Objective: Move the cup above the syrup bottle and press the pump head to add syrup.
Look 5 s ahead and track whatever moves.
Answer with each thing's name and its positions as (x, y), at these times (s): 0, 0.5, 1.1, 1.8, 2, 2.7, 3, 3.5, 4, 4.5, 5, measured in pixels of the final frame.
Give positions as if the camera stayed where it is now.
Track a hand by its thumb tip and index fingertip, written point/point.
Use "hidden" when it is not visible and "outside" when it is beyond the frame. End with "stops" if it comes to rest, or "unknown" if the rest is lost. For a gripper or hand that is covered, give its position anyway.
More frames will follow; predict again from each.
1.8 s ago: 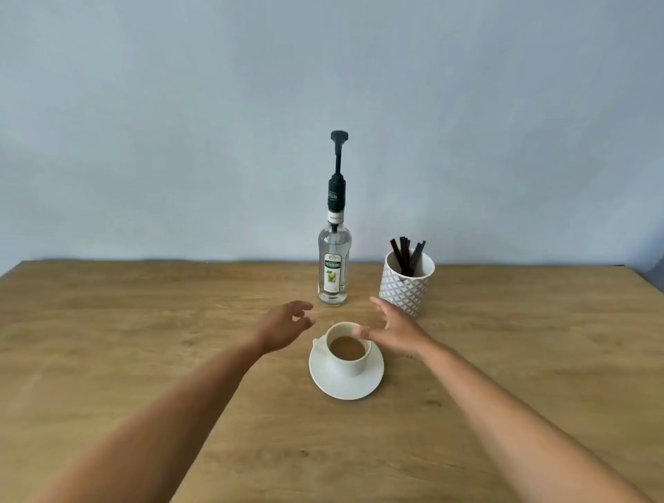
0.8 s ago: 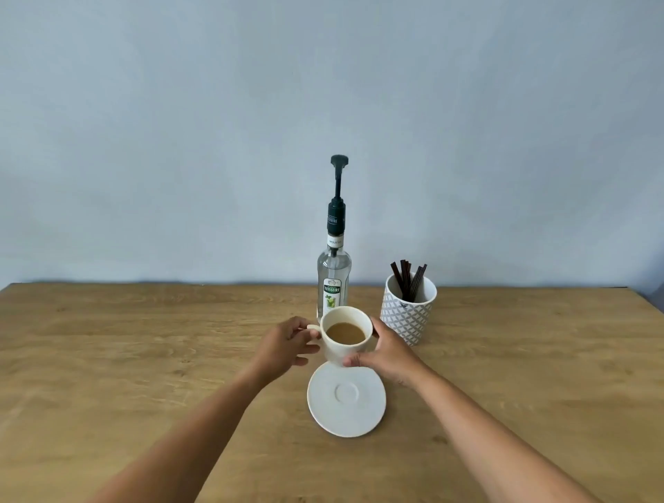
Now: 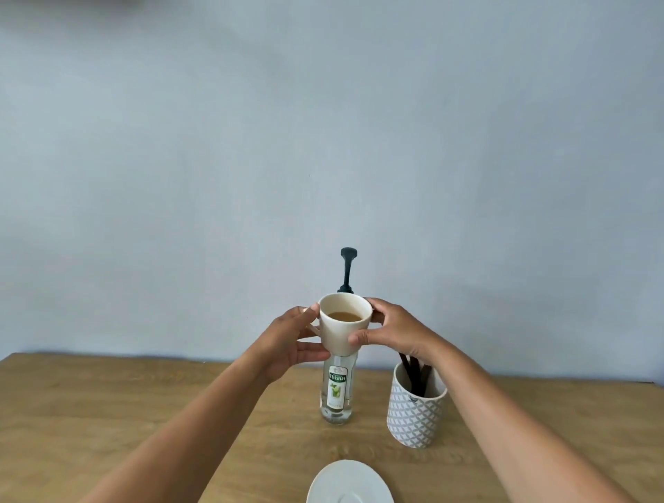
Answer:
white coffee cup: (344, 323) (340, 311) (343, 306) stops
dark green pump head: (349, 253) (349, 253) (349, 263) (350, 266) stops
left hand: (320, 306)/(321, 322) (315, 295)/(317, 309) (319, 291)/(321, 305) (321, 288)/(324, 301) (320, 287)/(323, 302) (319, 289)/(323, 303) (319, 290)/(321, 306) (319, 287)/(321, 302) stops
right hand: (348, 341)/(351, 307) (336, 216)/(348, 243) (311, 235)/(325, 259) (314, 238)/(324, 262) stops

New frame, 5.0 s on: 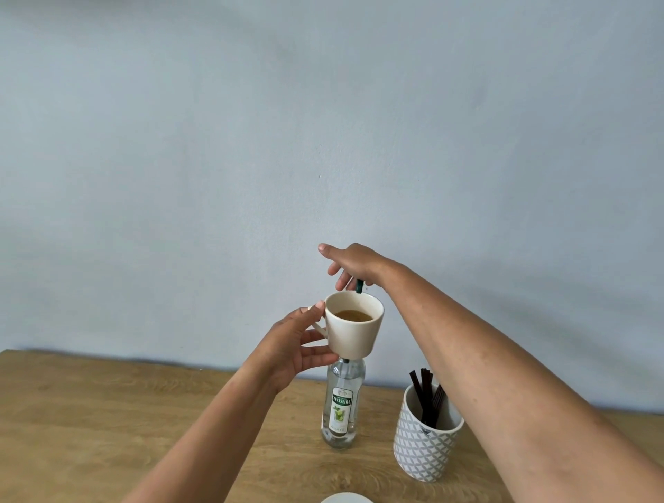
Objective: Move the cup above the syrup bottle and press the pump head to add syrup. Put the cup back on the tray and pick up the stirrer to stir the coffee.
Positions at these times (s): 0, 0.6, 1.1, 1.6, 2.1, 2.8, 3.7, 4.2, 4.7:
white coffee cup: (353, 324) (353, 324) (354, 326) (353, 324) (350, 335) (353, 447) outside stops
dark green pump head: (360, 282) (359, 282) (360, 277) (360, 282) (359, 268) stops
left hand: (326, 304)/(330, 318) (327, 304)/(332, 317) (327, 305)/(330, 322) (327, 303)/(332, 317) (324, 317)/(326, 331) (323, 439)/(322, 450) outside outside outside
right hand: (321, 246)/(330, 276) (321, 246)/(330, 276) (323, 244)/(332, 273) (322, 248)/(331, 277) (345, 225)/(341, 255) (378, 408)/(357, 429) (377, 501)/(364, 502) (396, 450)/(383, 445) (433, 399)/(431, 397)

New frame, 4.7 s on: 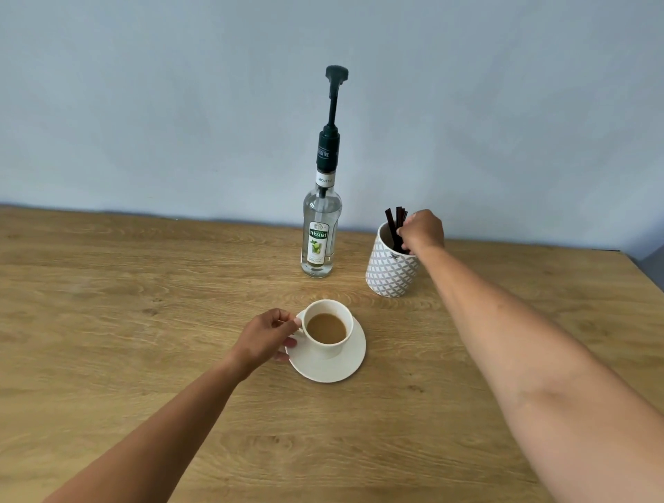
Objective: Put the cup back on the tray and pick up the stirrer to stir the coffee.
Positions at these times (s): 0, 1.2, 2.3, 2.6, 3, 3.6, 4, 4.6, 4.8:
thin brown stirrer: hidden (442, 190) (335, 324) (343, 322) (348, 319) (350, 322) (343, 319) (347, 322) (340, 328)
right hand: (405, 232)/(403, 231) (459, 173)/(457, 174) (333, 324)/(331, 322) (339, 323)/(338, 321) (346, 322)/(345, 322) (347, 325)/(347, 322) (341, 321)/(340, 320) (345, 323)/(342, 321) (337, 329)/(335, 326)

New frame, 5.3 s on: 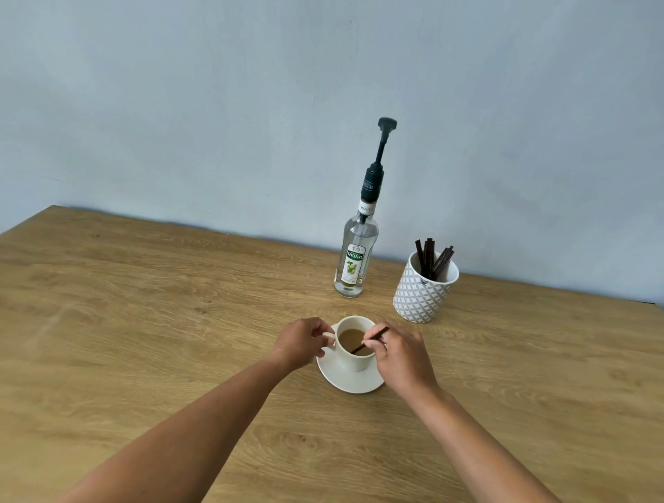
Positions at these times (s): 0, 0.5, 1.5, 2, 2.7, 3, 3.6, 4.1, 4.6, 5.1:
right hand: (367, 340)/(365, 338) (367, 343)/(364, 342) (365, 332)/(363, 330) (365, 332)/(363, 332) (373, 331)/(368, 330) (370, 332)/(365, 330) (366, 334)/(361, 331) (368, 331)/(361, 328) stops

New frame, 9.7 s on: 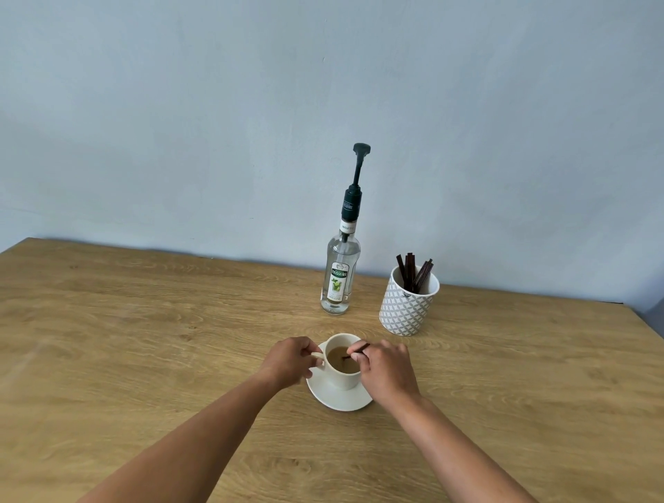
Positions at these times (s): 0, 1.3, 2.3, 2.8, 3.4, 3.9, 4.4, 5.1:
thin brown stirrer: (356, 352) (363, 353) (356, 355) (357, 354) (355, 356) (361, 361) (377, 359) (396, 372)
left hand: (320, 362)/(319, 357) (285, 378)/(278, 353) (284, 379)/(280, 355) (284, 380)/(280, 355) (283, 379)/(279, 355) (283, 380)/(280, 356) (283, 380)/(280, 356) (289, 397)/(279, 369)
right hand: (355, 349)/(346, 347) (364, 350)/(354, 347) (359, 352)/(349, 349) (358, 351)/(351, 351) (355, 354)/(348, 352) (364, 358)/(356, 355) (380, 360)/(371, 353) (400, 374)/(388, 367)

